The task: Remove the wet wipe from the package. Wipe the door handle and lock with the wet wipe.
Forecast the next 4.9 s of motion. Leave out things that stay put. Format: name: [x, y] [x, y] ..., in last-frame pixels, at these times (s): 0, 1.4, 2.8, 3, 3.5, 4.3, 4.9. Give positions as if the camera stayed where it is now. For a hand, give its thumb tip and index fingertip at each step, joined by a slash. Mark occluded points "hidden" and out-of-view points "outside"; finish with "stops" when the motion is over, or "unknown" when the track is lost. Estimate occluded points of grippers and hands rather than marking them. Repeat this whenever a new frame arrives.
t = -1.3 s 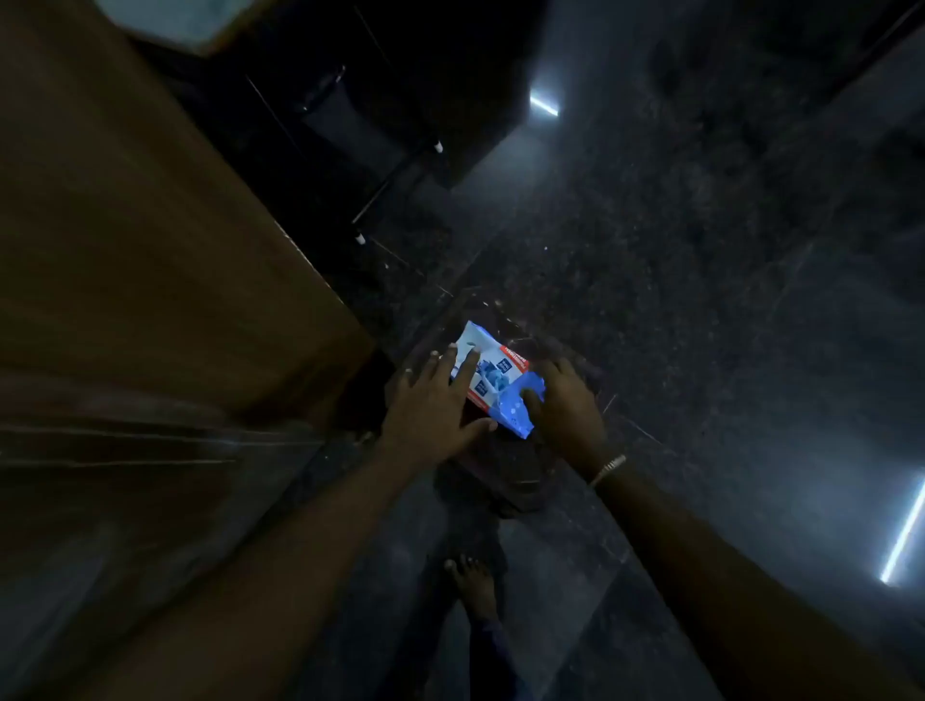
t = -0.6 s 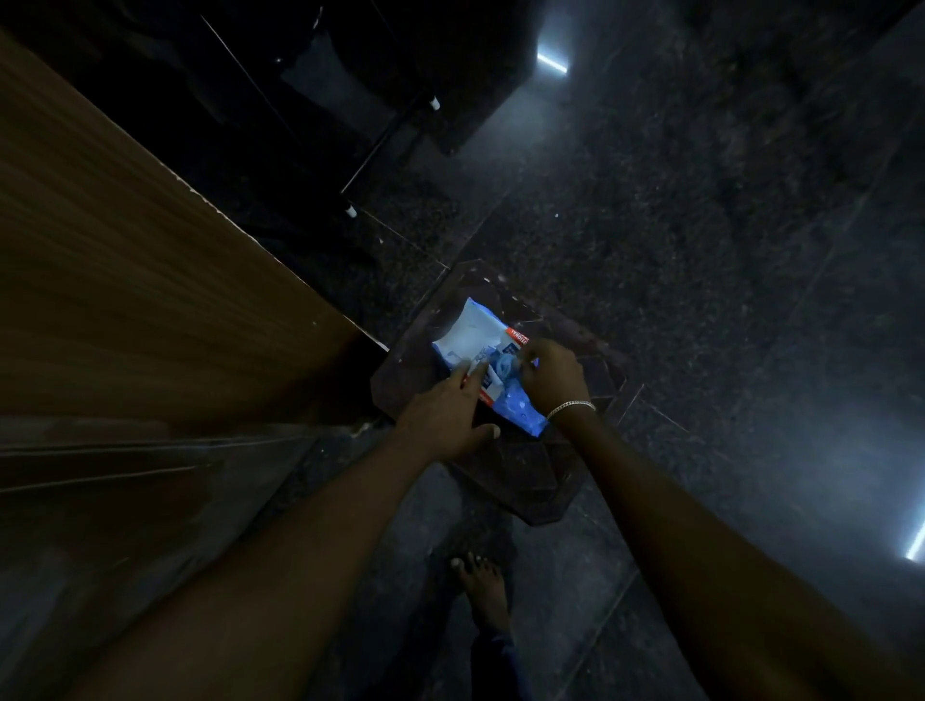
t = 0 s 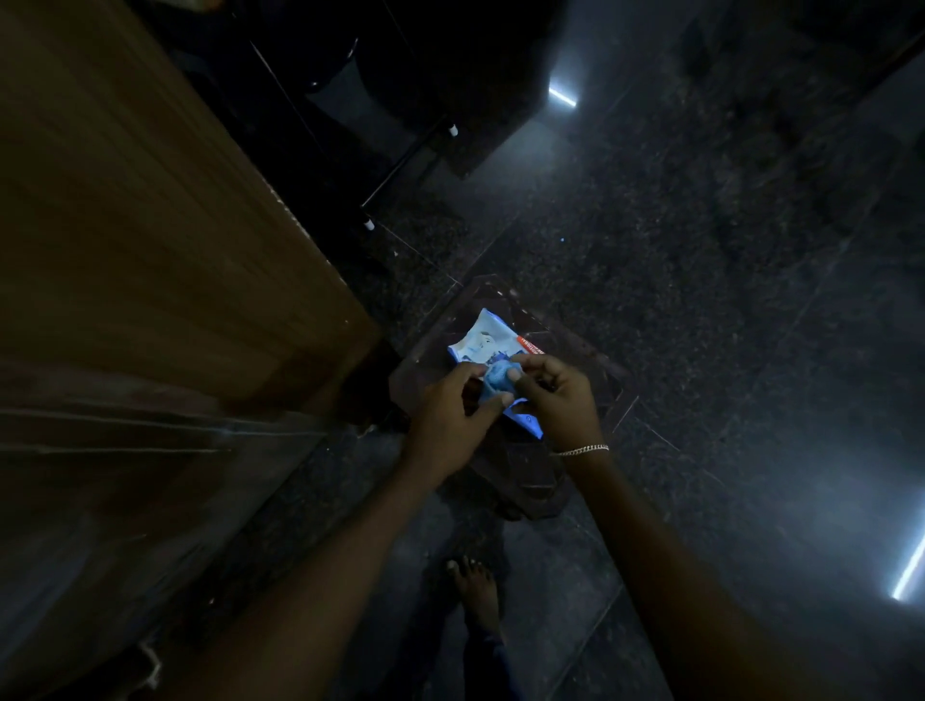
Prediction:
blue wet wipe: [499, 379] hidden outside outside outside outside outside

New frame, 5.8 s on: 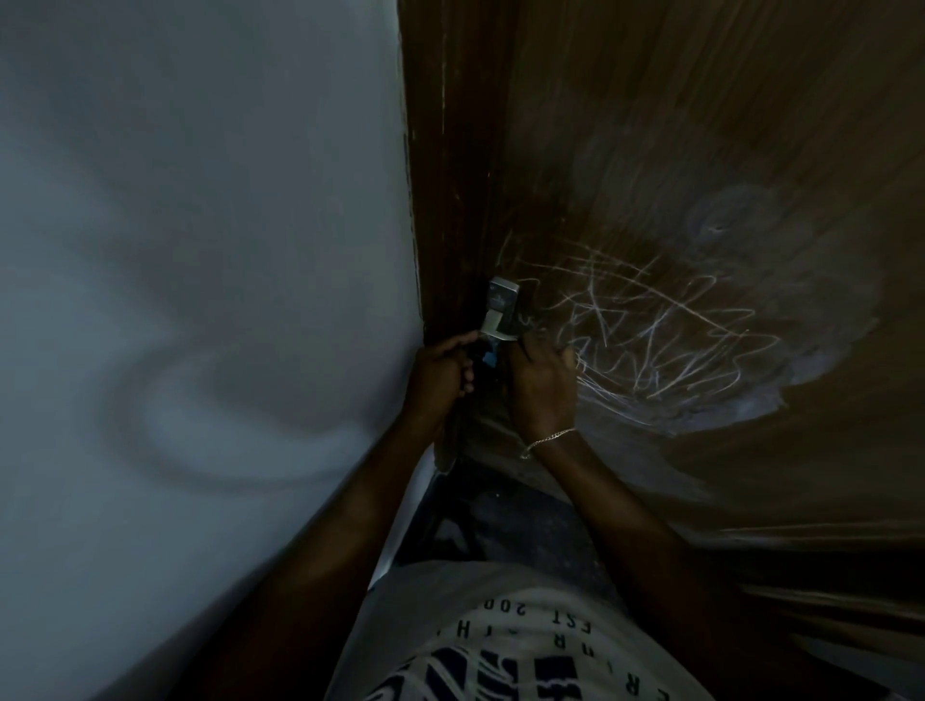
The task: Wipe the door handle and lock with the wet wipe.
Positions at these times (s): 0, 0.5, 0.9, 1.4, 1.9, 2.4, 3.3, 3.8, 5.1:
blue wet wipe: [491, 357] [486, 352] [473, 350] [476, 348] [543, 367] [538, 347] [510, 347] [498, 339] [481, 330]
right hand: [510, 357]/[509, 358] [507, 353]/[506, 352] [493, 352]/[494, 349] [497, 353]/[495, 352] [563, 362]/[559, 360] [541, 363]/[537, 346] [527, 348]/[516, 327] [511, 344]/[507, 333] [495, 336]/[490, 324]

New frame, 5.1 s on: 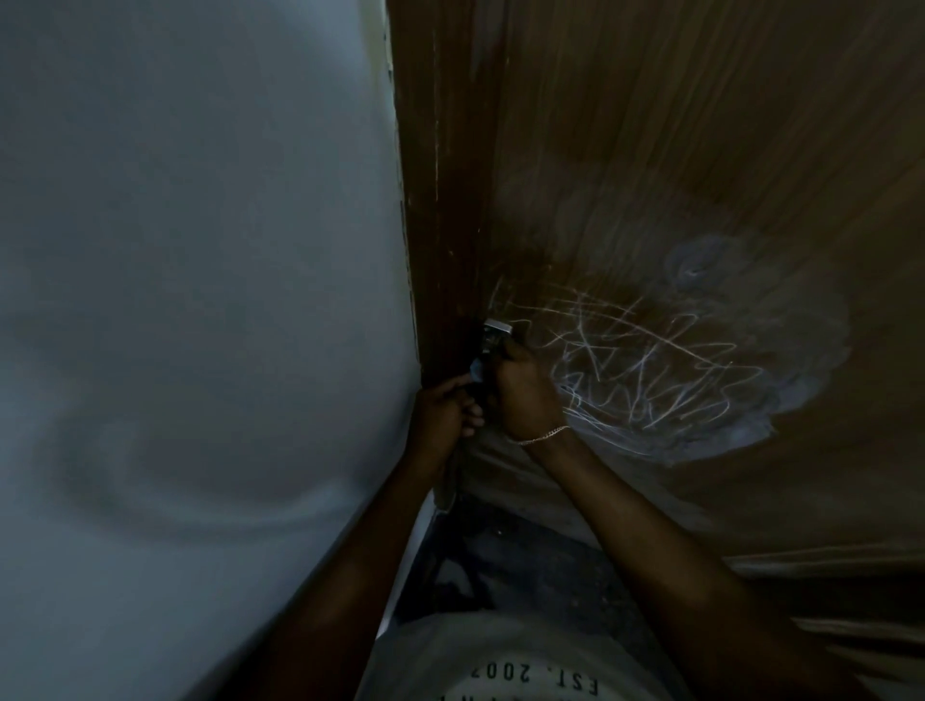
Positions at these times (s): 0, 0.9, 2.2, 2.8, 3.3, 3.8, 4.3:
blue wet wipe: [477, 370] [479, 355] hidden [491, 340] [483, 345] [485, 327] [485, 339]
right hand: [491, 375]/[485, 363] [491, 362]/[484, 356] [482, 371]/[477, 358] [502, 351]/[501, 342] [501, 360]/[500, 347] [502, 349]/[498, 333] [501, 361]/[500, 342]

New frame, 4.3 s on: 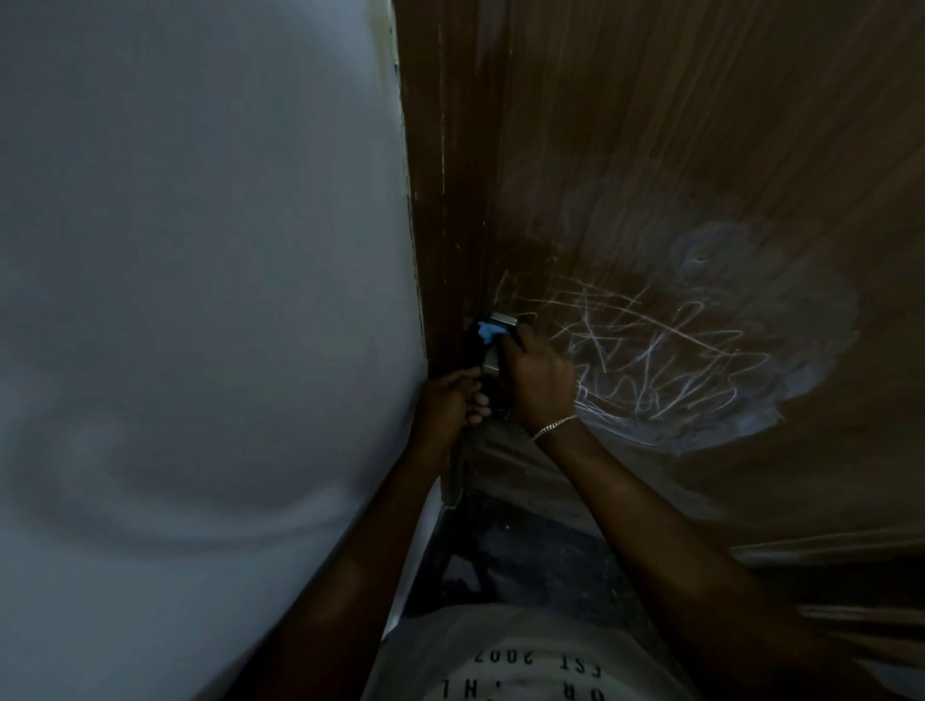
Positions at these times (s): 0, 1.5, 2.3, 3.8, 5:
blue wet wipe: [491, 331] [505, 349] [508, 355] [514, 363] [514, 366]
right hand: [508, 353]/[506, 334] [518, 345]/[521, 352] [512, 353]/[515, 359] [511, 387]/[508, 377] [518, 381]/[515, 373]

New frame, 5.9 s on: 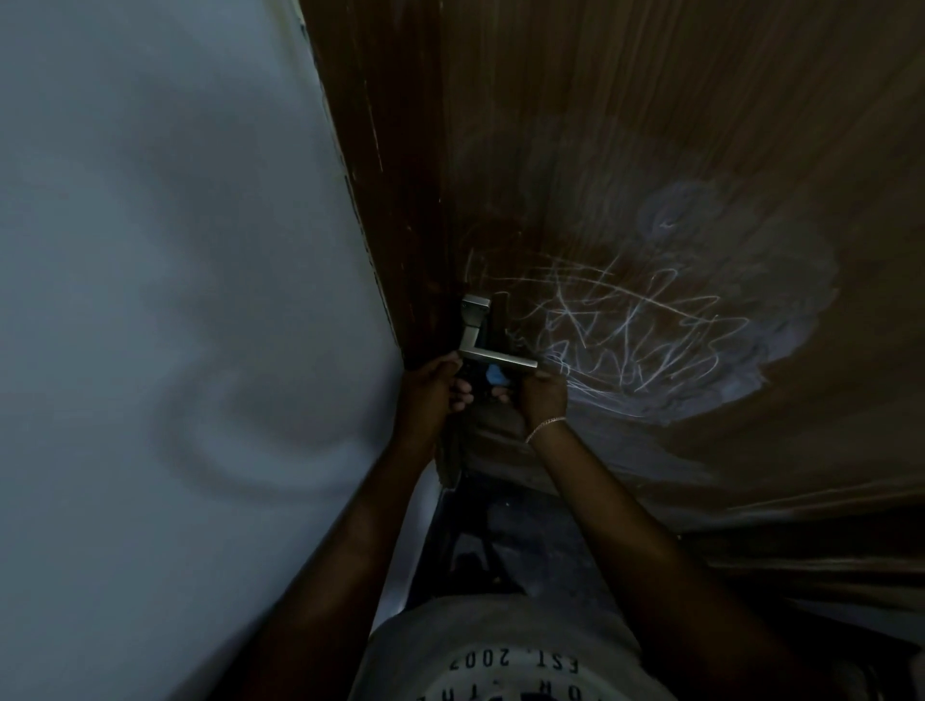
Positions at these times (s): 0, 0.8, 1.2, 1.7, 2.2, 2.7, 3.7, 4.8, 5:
blue wet wipe: [497, 376] [513, 421] [513, 426] [492, 423] [472, 420] [479, 423] [487, 390] [488, 375] [486, 376]
left hand: [451, 362]/[462, 357] [496, 413]/[489, 395] [477, 420]/[485, 401] unknown
right hand: [512, 377]/[505, 375] [512, 420]/[518, 420] [519, 428]/[517, 415] unknown

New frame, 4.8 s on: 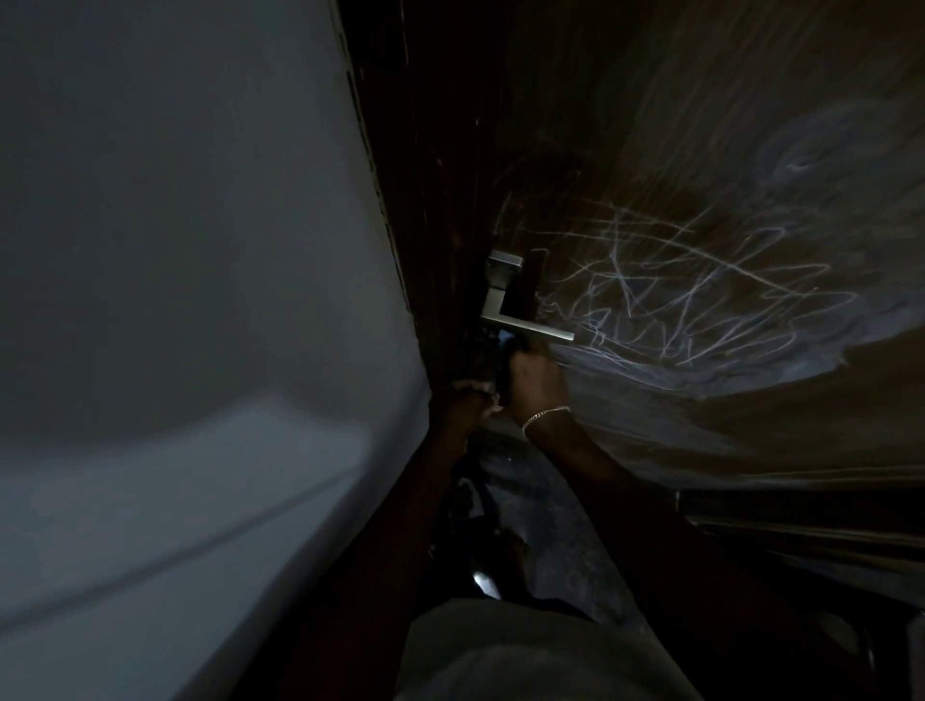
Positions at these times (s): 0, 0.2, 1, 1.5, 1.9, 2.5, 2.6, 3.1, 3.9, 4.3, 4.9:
blue wet wipe: [506, 341] [504, 342] [494, 346] [523, 368] [521, 350] [547, 362] [568, 362] [546, 368] [537, 360] [515, 350] hidden
metal sliding door bolt with hasp: [494, 354] [496, 355] [503, 358] [507, 359] [503, 357] [513, 360] [513, 360] [510, 357] [508, 348] [496, 347] hidden

